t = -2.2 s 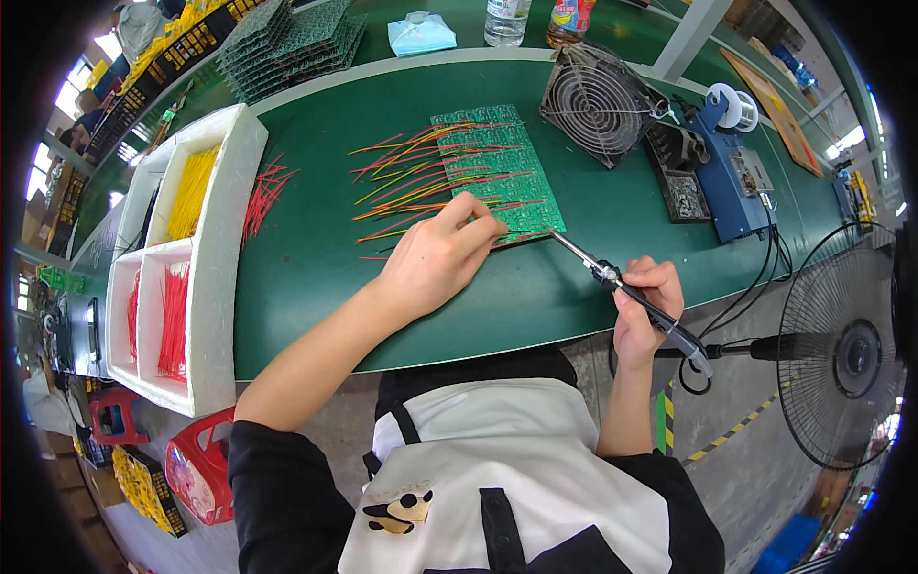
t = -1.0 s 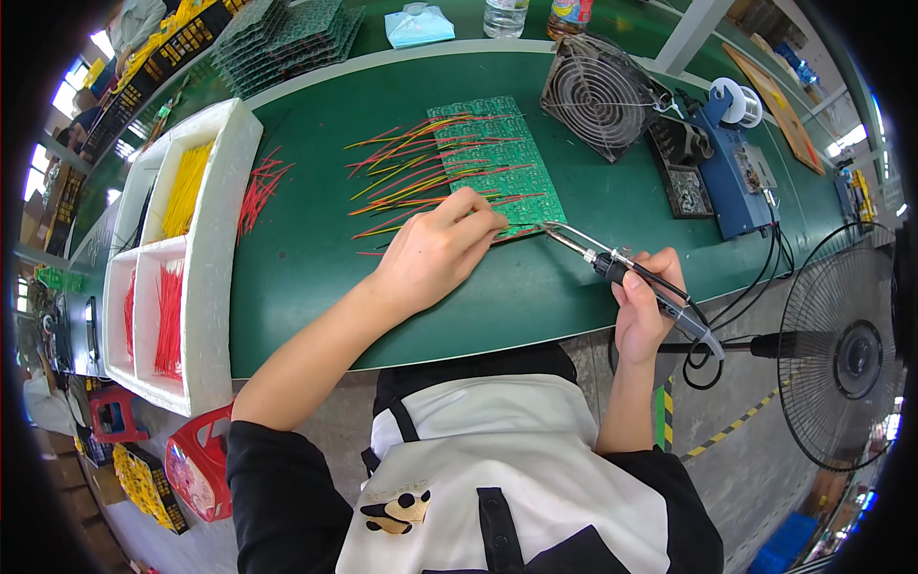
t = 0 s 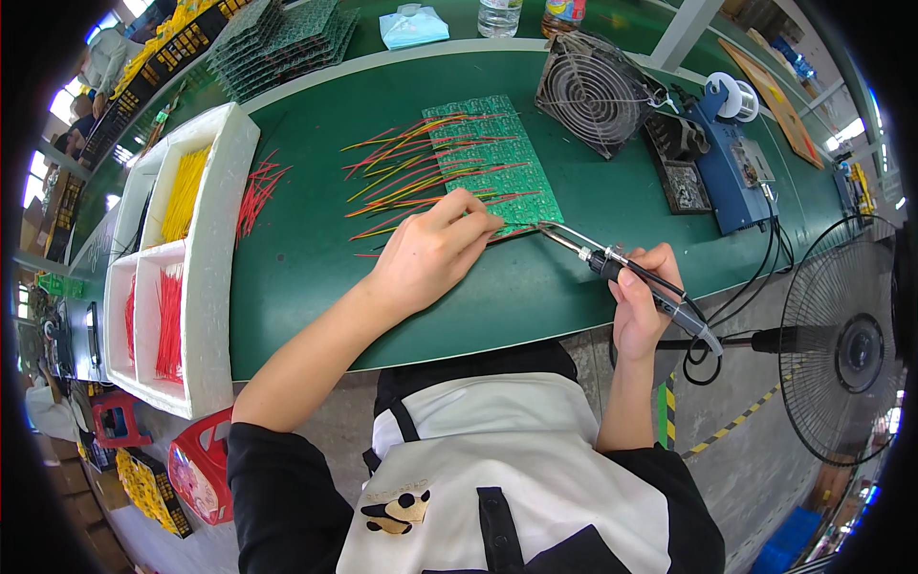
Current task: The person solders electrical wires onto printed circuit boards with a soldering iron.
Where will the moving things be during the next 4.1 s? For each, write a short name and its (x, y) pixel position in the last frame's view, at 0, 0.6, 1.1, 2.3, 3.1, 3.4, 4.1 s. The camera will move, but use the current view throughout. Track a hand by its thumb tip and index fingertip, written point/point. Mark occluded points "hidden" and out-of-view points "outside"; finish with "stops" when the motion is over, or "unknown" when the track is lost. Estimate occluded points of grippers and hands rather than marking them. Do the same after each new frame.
soldering iron with solder feed tube: (627, 276) (641, 272) (656, 235) (666, 220) (670, 223) (670, 220) (671, 207)
bunch of yellow wires: hidden hidden hidden (194, 160) (170, 160) (164, 152) (347, 113)
left hand: (487, 233)/(496, 225) (489, 236)/(496, 226) (482, 243)/(490, 228) (199, 163)/(200, 162) (166, 152)/(174, 148) (159, 153)/(165, 149) (367, 123)/(377, 114)
right hand: (625, 269)/(635, 276) (645, 265)/(652, 272) (663, 242)/(663, 238) (683, 230)/(673, 235) (683, 232)/(673, 231) (681, 231)/(671, 230) (669, 199)/(671, 208)

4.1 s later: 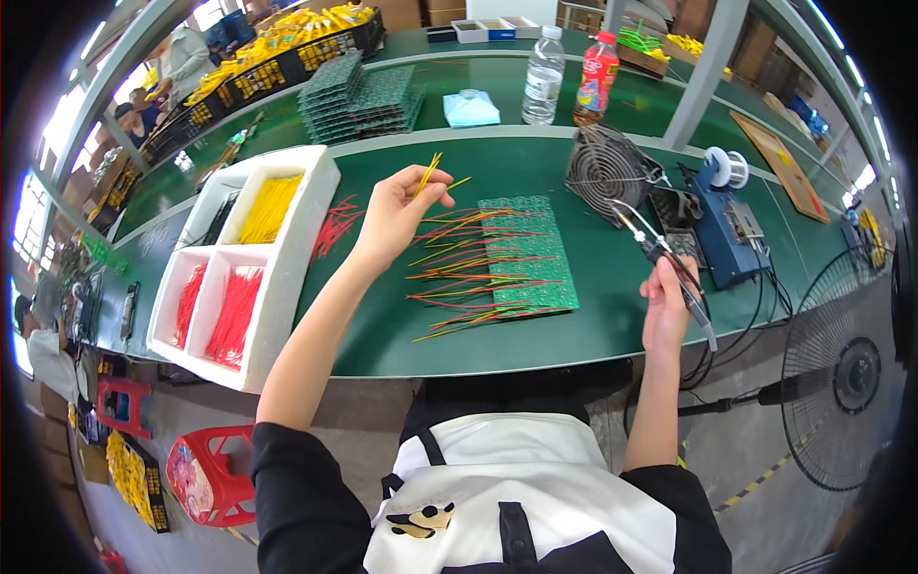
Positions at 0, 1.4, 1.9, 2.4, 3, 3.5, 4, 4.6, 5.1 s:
soldering iron with solder feed tube: (667, 264) (637, 260) (630, 260) (619, 279) (609, 282) (606, 282) (611, 282) (629, 276) (649, 283)
green circuit board panel with wires: (526, 255) (535, 290) stops
bunch of yellow wires: (429, 177) (484, 194) (496, 232) (501, 245) (498, 240) (499, 240) (499, 241) (497, 234) (499, 215)
left hand: (444, 187)/(450, 181) (479, 209)/(473, 206) (504, 238)/(494, 236) (508, 249)/(502, 246) (503, 248)/(492, 248) (503, 247)/(493, 247) (503, 248)/(494, 248) (503, 241)/(497, 240) (492, 223)/(492, 222)
right hand: (665, 258)/(668, 266) (630, 252)/(635, 255) (625, 256)/(628, 261) (616, 270)/(620, 276) (600, 274)/(608, 281) (598, 276)/(606, 282) (604, 275)/(609, 282) (628, 271)/(630, 277) (648, 276)/(648, 284)

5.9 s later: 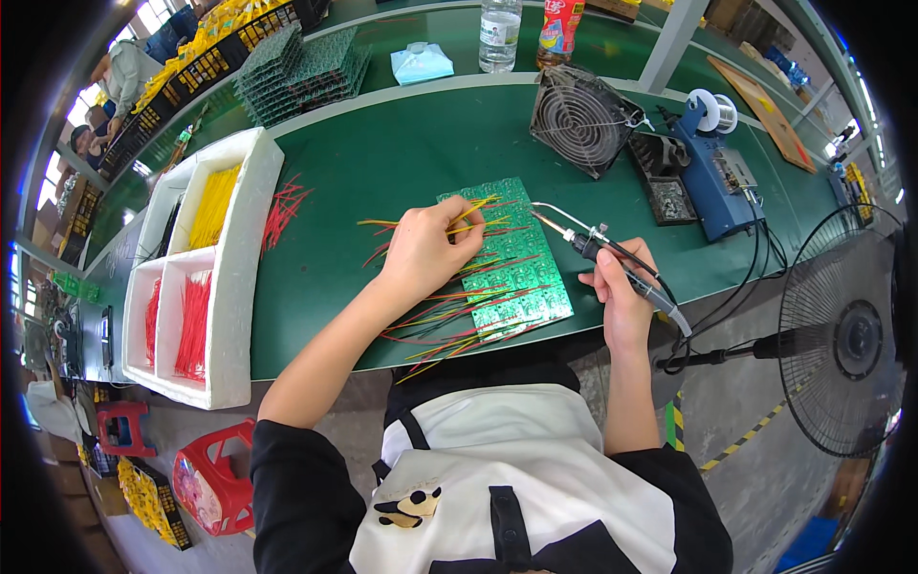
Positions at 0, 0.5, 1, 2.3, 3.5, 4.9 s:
soldering iron with solder feed tube: (608, 261) (600, 268) (599, 269) (620, 264) (615, 267) (588, 295)
green circuit board panel with wires: (505, 258) (505, 258) (505, 258) (505, 258) (498, 237) (494, 238)
bunch of yellow wires: (466, 217) (472, 220) (473, 221) (468, 225) (479, 237) (478, 243)
right hand: (605, 251)/(608, 256) (597, 257)/(603, 266) (596, 258)/(604, 266) (621, 254)/(623, 265) (617, 258)/(621, 265) (575, 294)/(590, 297)

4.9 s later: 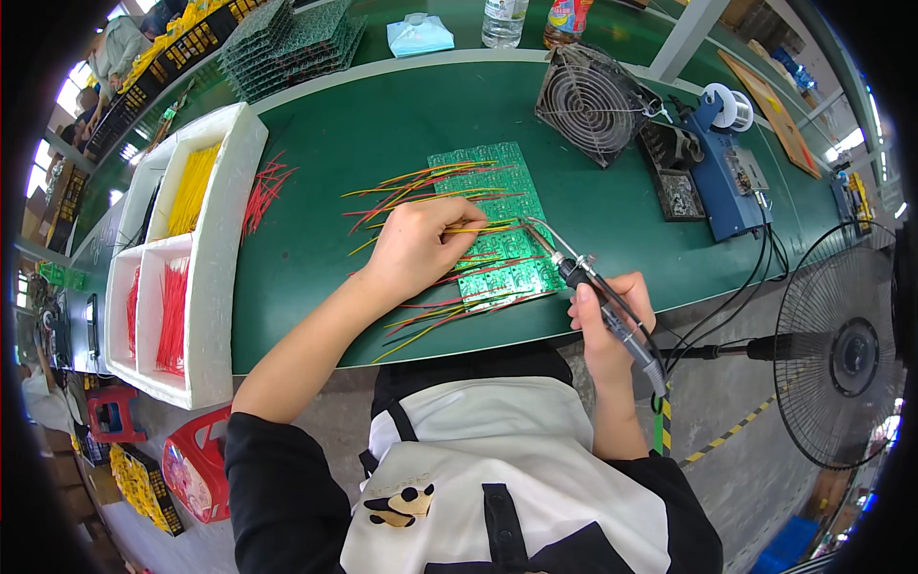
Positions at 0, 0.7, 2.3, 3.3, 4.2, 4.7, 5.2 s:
soldering iron with solder feed tube: (592, 293) (569, 307) (646, 237) (609, 264) (596, 269) (585, 278) (632, 261)
green circuit board panel with wires: (493, 225) (493, 225) (486, 180) stops
bunch of yellow wires: (476, 230) (476, 228) (485, 219) (491, 210) (492, 210) (493, 211) hidden
right hand: (578, 291)/(594, 294) (554, 306)/(574, 307) (641, 232)/(645, 239) (610, 251)/(616, 264) (588, 258)/(599, 264) (570, 270)/(587, 278) (633, 256)/(639, 263)

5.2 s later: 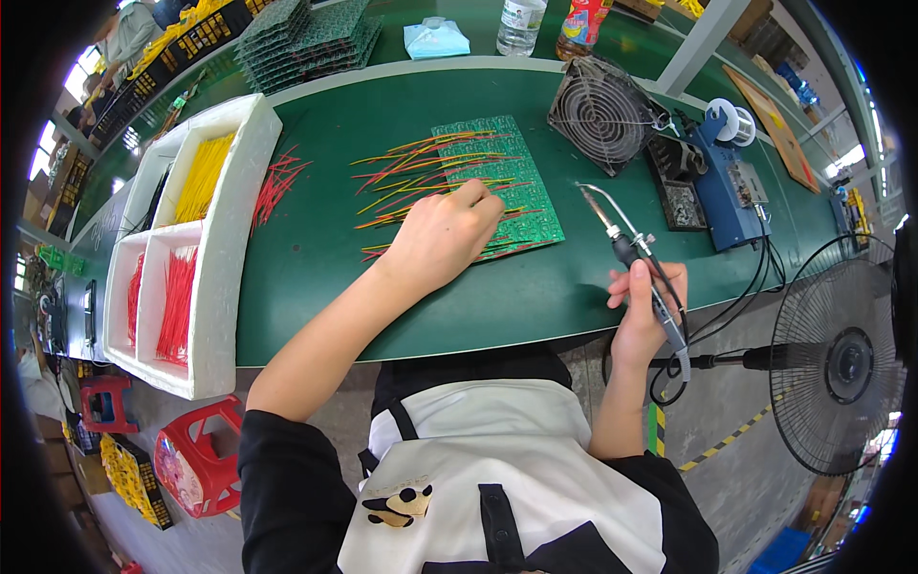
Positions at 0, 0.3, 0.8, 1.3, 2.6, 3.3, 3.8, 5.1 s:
soldering iron with solder feed tube: (637, 267) (644, 262) (649, 257) (646, 262) (613, 307) (602, 314) (648, 249) (659, 231)
left hand: (493, 219)/(489, 215) (491, 218)/(491, 204) (408, 167)/(407, 162) (499, 248)/(494, 240) (487, 250)/(492, 245) (490, 253)/(491, 247) (489, 251)/(488, 244) (189, 280)/(181, 281)
right hand: (638, 262)/(643, 269) (650, 253)/(652, 263) (643, 251)/(651, 255) (642, 254)/(647, 261) (608, 295)/(617, 308) (596, 311)/(607, 316) (648, 244)/(649, 253) (666, 225)/(661, 240)

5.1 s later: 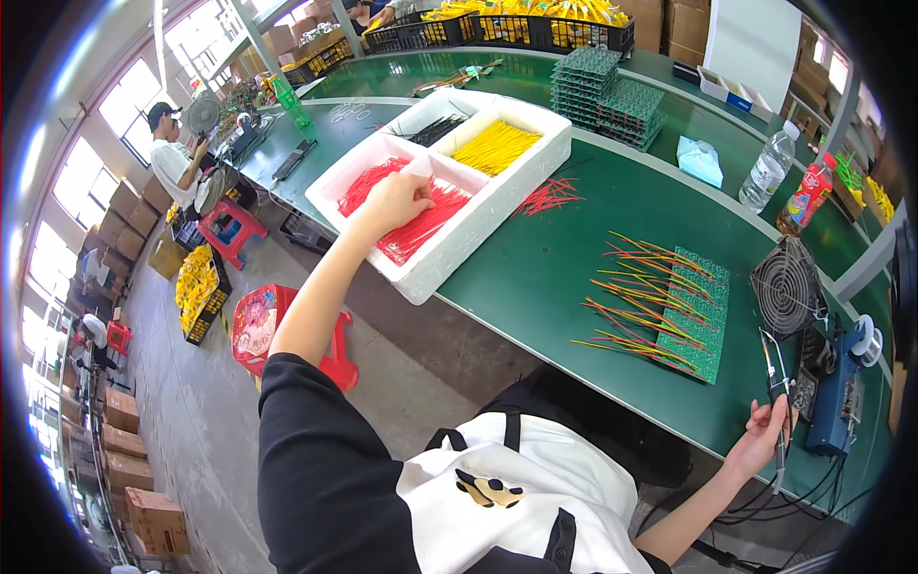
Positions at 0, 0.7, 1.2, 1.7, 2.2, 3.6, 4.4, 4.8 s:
bunch of red wires: (427, 189) (409, 175) (425, 194) (418, 177) (425, 189) (410, 149) (398, 100) (601, 205)
left hand: (430, 206)/(423, 202) (413, 176)/(414, 174) (427, 203)/(422, 202) (417, 176)/(415, 182) (429, 201)/(422, 198) (419, 146)/(428, 172) (414, 115)/(413, 124) (596, 228)/(585, 233)
right hand: (785, 400)/(776, 410) (787, 398)/(776, 413) (785, 399)/(776, 410) (785, 400)/(776, 413) (786, 400)/(775, 412) (787, 396)/(782, 413) (780, 395)/(775, 404) (763, 378)/(762, 384)

